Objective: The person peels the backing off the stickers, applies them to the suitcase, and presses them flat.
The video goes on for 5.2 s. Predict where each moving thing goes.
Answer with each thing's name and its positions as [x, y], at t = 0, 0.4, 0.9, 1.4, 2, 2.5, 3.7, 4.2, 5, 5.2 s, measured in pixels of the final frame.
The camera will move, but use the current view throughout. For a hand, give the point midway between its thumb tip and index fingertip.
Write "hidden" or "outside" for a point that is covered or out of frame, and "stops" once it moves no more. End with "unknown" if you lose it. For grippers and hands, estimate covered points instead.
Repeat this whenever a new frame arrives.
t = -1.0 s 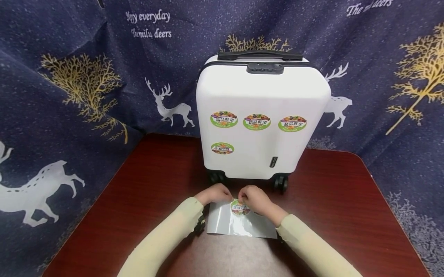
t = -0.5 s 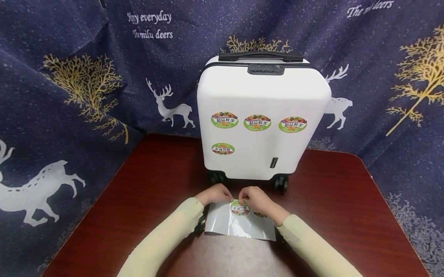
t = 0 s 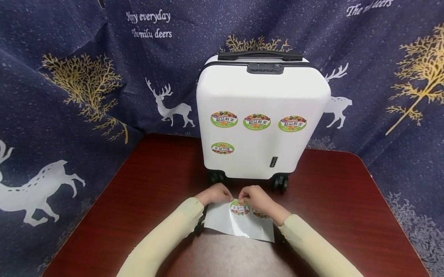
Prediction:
oval green fruit sticker: [240, 208] [240, 208] [241, 209] [240, 210] [243, 213] [245, 210] [247, 194] [249, 178] [251, 156] [252, 154]
right hand: [240, 203] [240, 204] [240, 204] [241, 205] [243, 207] [246, 204] [247, 191] [250, 174] [252, 154] [251, 152]

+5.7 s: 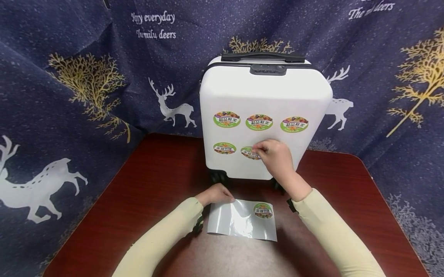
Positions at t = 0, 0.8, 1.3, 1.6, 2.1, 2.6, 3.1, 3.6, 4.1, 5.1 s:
right hand: [252, 149] [254, 146] [254, 146] [254, 146] [255, 147] [256, 147] [262, 149] [262, 160] [263, 178] [266, 206]

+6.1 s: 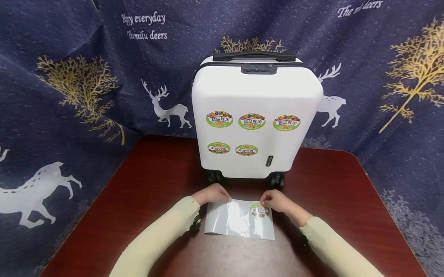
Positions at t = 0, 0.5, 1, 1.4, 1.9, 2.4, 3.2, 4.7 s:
left hand: [229, 201] [239, 201] [247, 199] [250, 203] stops

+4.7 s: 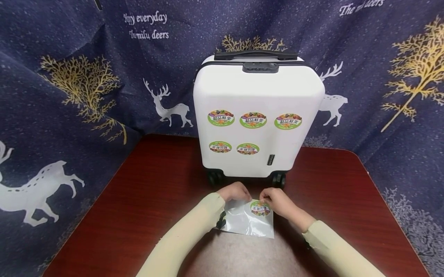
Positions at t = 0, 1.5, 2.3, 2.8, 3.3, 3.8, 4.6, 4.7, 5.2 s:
oval green fruit sticker: [260, 209] [262, 211] [274, 185] [279, 165] [278, 154] stops
right hand: [261, 203] [263, 205] [277, 181] [282, 160] [284, 150] [284, 147] stops

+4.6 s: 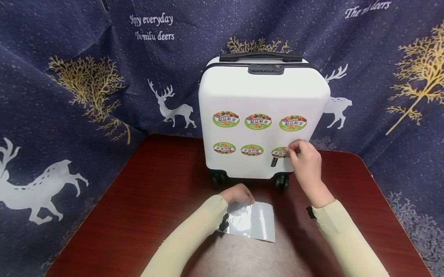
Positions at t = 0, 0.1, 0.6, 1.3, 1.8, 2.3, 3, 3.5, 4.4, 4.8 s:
right hand: [289, 148] [290, 148] [289, 148] [289, 149] [292, 150] [295, 152] [295, 159] [279, 183] [271, 211] [273, 209]

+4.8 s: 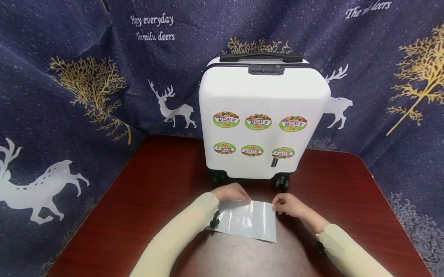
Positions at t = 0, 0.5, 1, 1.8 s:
glossy white backing sheet: [242, 219] [244, 219] [244, 219] [244, 210]
left hand: [249, 203] [227, 201] [215, 204] [213, 199]

